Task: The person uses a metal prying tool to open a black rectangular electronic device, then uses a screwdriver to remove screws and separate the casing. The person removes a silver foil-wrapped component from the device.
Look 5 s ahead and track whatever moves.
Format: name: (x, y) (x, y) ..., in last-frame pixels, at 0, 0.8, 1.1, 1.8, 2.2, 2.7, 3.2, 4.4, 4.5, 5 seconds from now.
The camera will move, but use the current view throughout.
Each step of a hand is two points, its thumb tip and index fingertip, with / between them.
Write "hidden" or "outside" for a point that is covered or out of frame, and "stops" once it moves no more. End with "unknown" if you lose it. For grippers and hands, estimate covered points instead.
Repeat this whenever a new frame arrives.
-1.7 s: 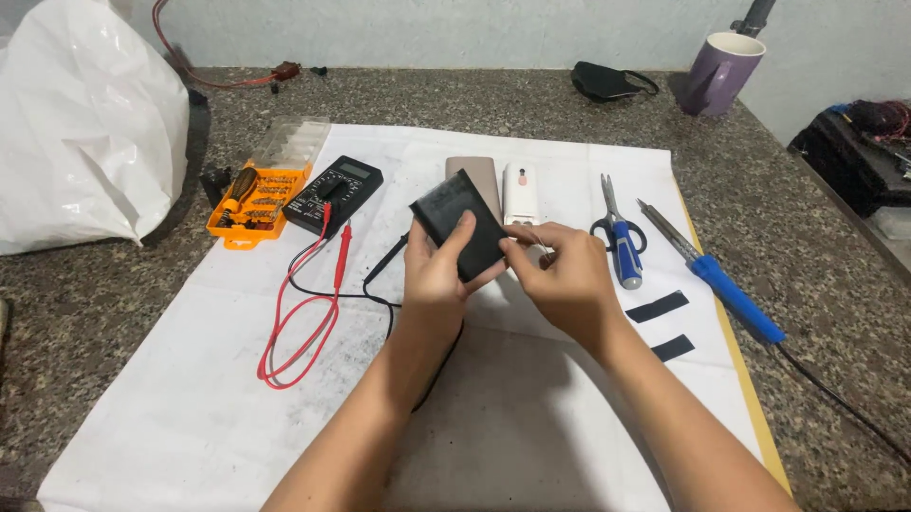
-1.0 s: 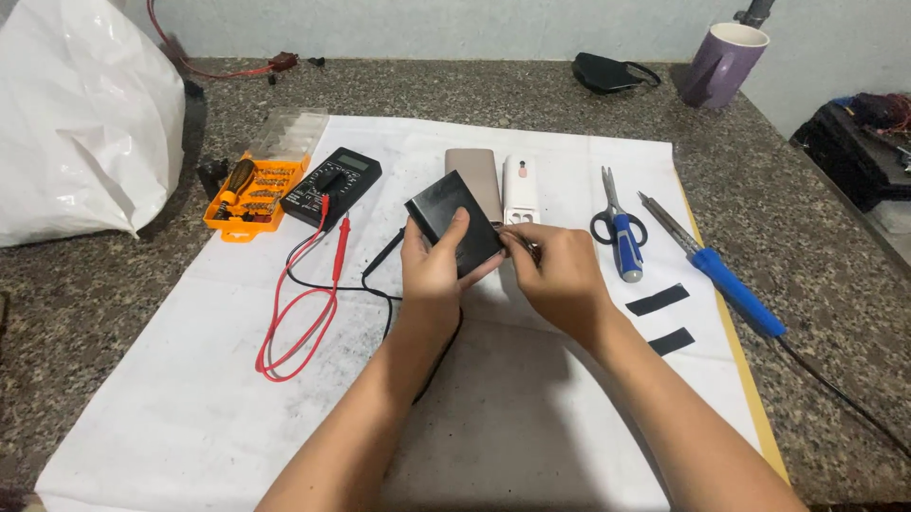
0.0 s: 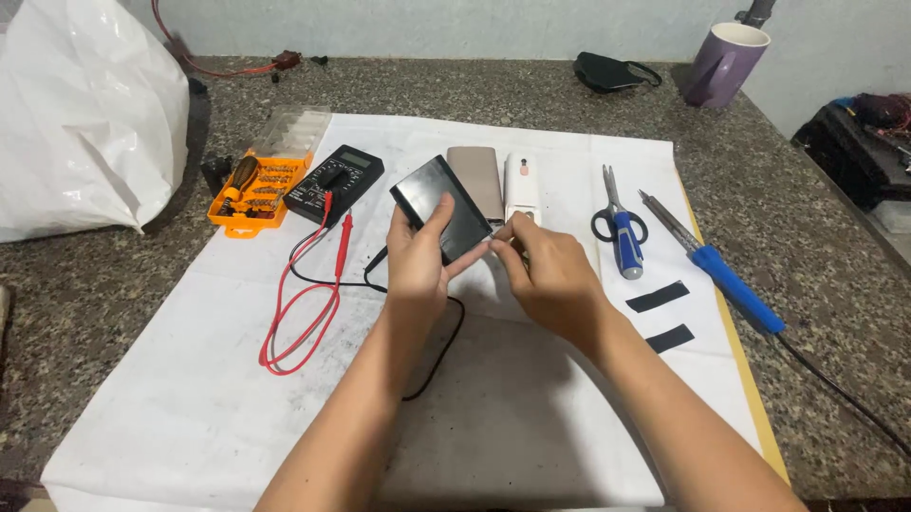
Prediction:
left hand: (450, 188)/(433, 188) (468, 193)/(440, 181) (476, 199)/(451, 187) (461, 194)/(449, 193) stops
right hand: (497, 244)/(502, 249) (502, 247)/(500, 249) (509, 250)/(506, 258) (505, 250)/(503, 240) (501, 244)/(495, 240) (504, 247)/(495, 241) (507, 252)/(505, 247) (518, 241)/(515, 232) (505, 252)/(501, 245) (507, 249)/(506, 240)

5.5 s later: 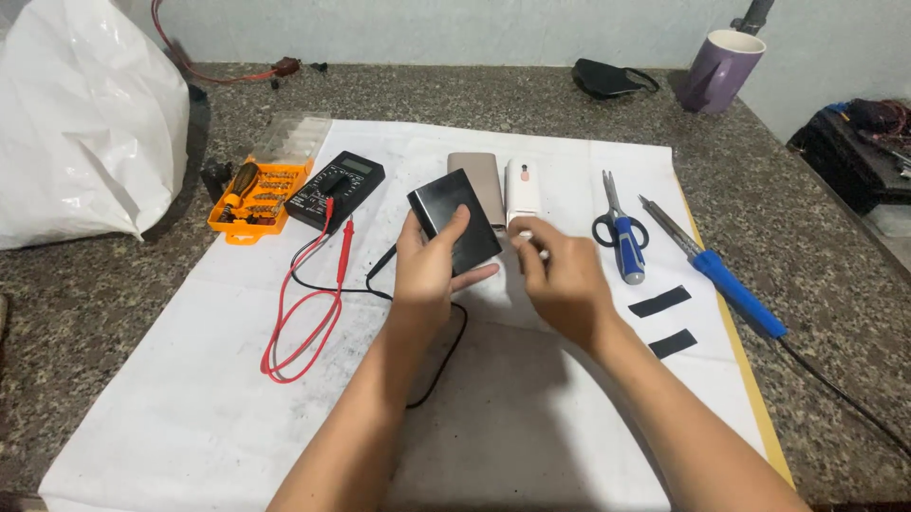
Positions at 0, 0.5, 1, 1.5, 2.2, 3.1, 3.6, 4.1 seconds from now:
metal tweezers (prying tool): (534, 243) (522, 257) (513, 254) (509, 243) (524, 243) (518, 250) (529, 241) (543, 230)
left hand: (463, 206)/(452, 208) (458, 201)/(449, 205) (468, 206)/(458, 211) (472, 208)/(458, 210) (463, 201)/(453, 204) (467, 205)/(457, 211) (479, 202)/(464, 201) (467, 204)/(468, 198)
right hand: (518, 245)/(508, 242) (512, 255)/(506, 249) (508, 253)/(501, 249) (509, 248)/(503, 249) (511, 242)/(504, 239) (509, 248)/(499, 244) (523, 238)/(514, 236) (533, 228)/(526, 221)

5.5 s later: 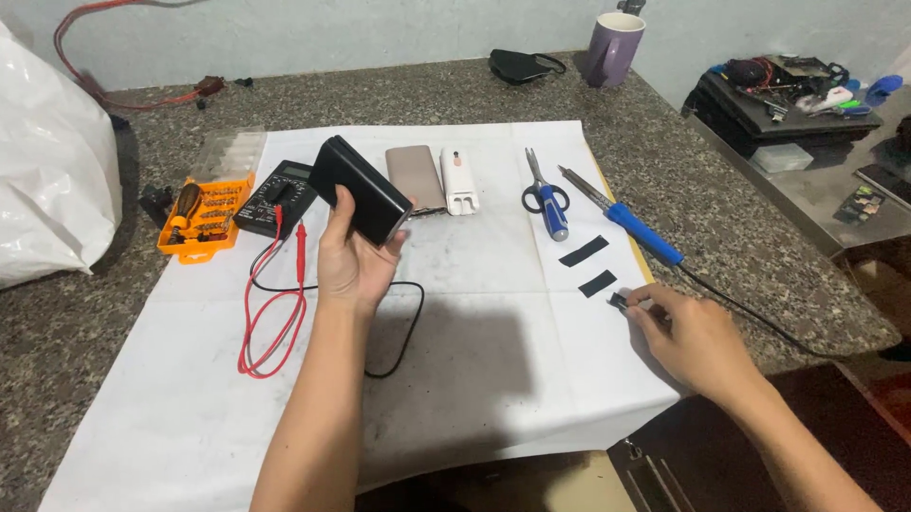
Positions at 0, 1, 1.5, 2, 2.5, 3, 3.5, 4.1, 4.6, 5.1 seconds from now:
black rectangular power bank: (360, 189) (414, 204) (455, 245) (439, 223) (445, 224) (447, 223) (449, 227) (444, 225) (420, 209) (433, 212)
metal tweezers (prying tool): (645, 309) (500, 223) (488, 190) (479, 194) (482, 199) (479, 196) (481, 204) (482, 210) (464, 221) (467, 216)
left hand: (343, 189)/(368, 180) (414, 202)/(406, 191) (460, 241)/(450, 211) (450, 222)/(437, 205) (458, 225)/(441, 203) (458, 225)/(437, 201) (462, 228)/(443, 204) (457, 224)/(438, 204) (429, 202)/(410, 190) (440, 207)/(419, 190)
right hand: (636, 314)/(630, 306) (465, 225)/(464, 209) (450, 194)/(457, 206) (463, 214)/(459, 201) (461, 222)/(456, 199) (480, 222)/(467, 202) (475, 232)/(464, 204) (461, 224)/(462, 198) (460, 225)/(454, 213) (462, 213)/(462, 212)

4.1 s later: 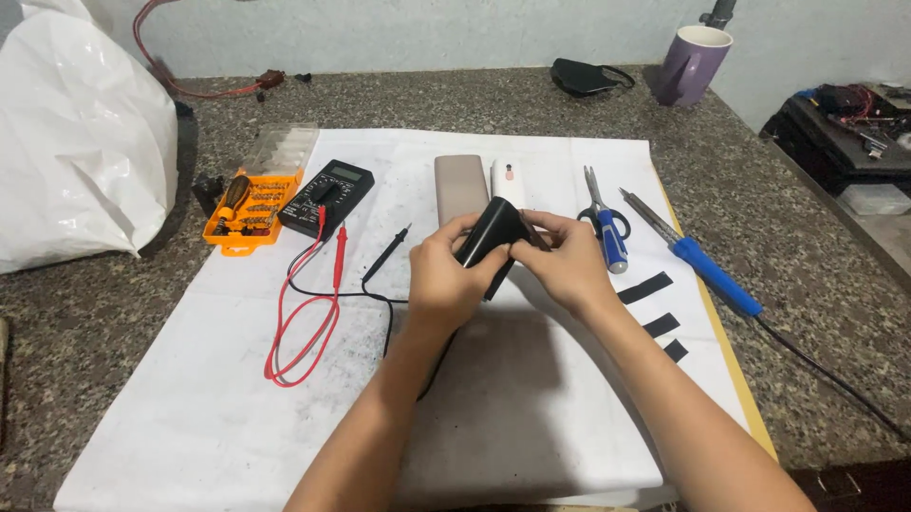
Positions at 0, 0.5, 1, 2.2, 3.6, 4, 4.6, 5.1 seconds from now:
black rectangular power bank: (491, 245) (467, 225) (480, 230) (488, 235) (484, 233) (486, 234) (468, 226) (482, 230)
metal tweezers (prying tool): (534, 232) (514, 243) (517, 239) (531, 239) (526, 236) (532, 234) (531, 237) (524, 231)
left hand: (506, 247)/(487, 222) (478, 220)/(458, 204) (489, 226)/(469, 204) (495, 237)/(476, 212) (493, 228)/(470, 210) (495, 231)/(471, 217) (476, 215)/(455, 209) (492, 226)/(469, 209)
right hand: (510, 245)/(513, 217) (509, 247)/(504, 234) (512, 235)/(513, 233) (518, 234)/(516, 232) (515, 233)/(513, 225) (526, 228)/(517, 222) (522, 229)/(516, 219) (518, 228)/(516, 215)

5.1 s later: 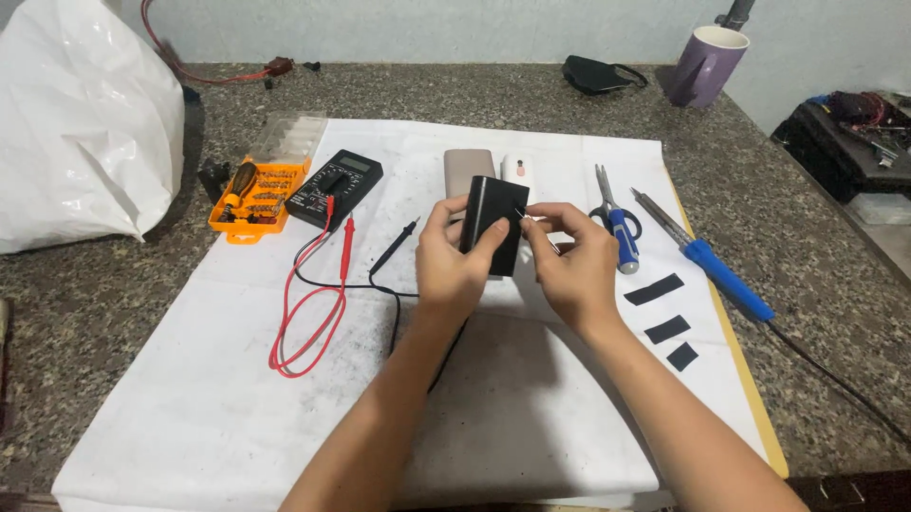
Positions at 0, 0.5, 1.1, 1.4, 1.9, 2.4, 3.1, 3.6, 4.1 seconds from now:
black rectangular power bank: (494, 225) (503, 230) (477, 218) (442, 211) (436, 197) (439, 200) (461, 212) (530, 272) (522, 289)
metal tweezers (prying tool): (537, 228) (549, 217) (555, 219) (589, 240) (789, 408) (757, 437) (677, 375) hidden hidden
black tape strip: hidden (536, 208) (556, 202) (577, 200) (736, 387) (714, 410) (715, 414) stops
left hand: (505, 221)/(481, 203) (516, 224)/(495, 209) (459, 204)/(483, 206) (422, 196)/(455, 201) (415, 193)/(444, 195) (420, 193)/(447, 197) (451, 193)/(460, 197) (572, 299)/(544, 228) (563, 311)/(544, 263)
right hand: (531, 223)/(529, 210) (540, 216)/(538, 208) (560, 220)/(569, 212) (576, 207)/(580, 203) (742, 386)/(736, 396) (715, 428)/(715, 403) (624, 364)/(622, 322) (548, 212)/(541, 206) (544, 208)/(540, 231)

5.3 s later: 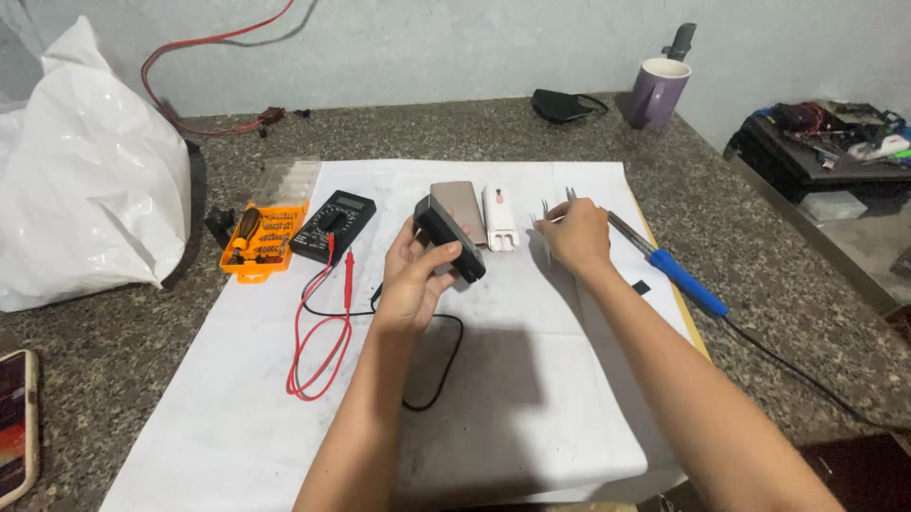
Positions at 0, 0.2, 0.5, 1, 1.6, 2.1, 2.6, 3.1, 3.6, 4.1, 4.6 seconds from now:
black rectangular power bank: (450, 239) (448, 239) (479, 245) (465, 252) (469, 252) (453, 247) (446, 246) (445, 240) (442, 240) (419, 259) (455, 243)
metal tweezers (prying tool): (545, 213) (529, 236) stops
blue and silver screwdriver: hidden hidden (584, 224) (591, 276) (572, 276) (568, 281) (541, 276) (536, 274) (531, 284) (558, 279) (555, 280)
left hand: (466, 249)/(441, 207) (464, 249)/(439, 208) (504, 290)/(466, 214) (479, 281)/(470, 222) (467, 244)/(441, 226) (454, 236)/(436, 230) (409, 219)/(428, 225) (403, 217)/(427, 220) (400, 222)/(418, 216) (400, 234)/(441, 228) (431, 224)/(431, 199)
right hand: (543, 222)/(553, 217) (551, 213)/(565, 204) (586, 250)/(593, 229) (577, 290)/(556, 267) (567, 285)/(530, 264) (565, 293)/(529, 269) (532, 278)/(514, 263) (542, 283)/(522, 271) (521, 283)/(505, 267) (540, 291)/(518, 271) (543, 287)/(518, 261)

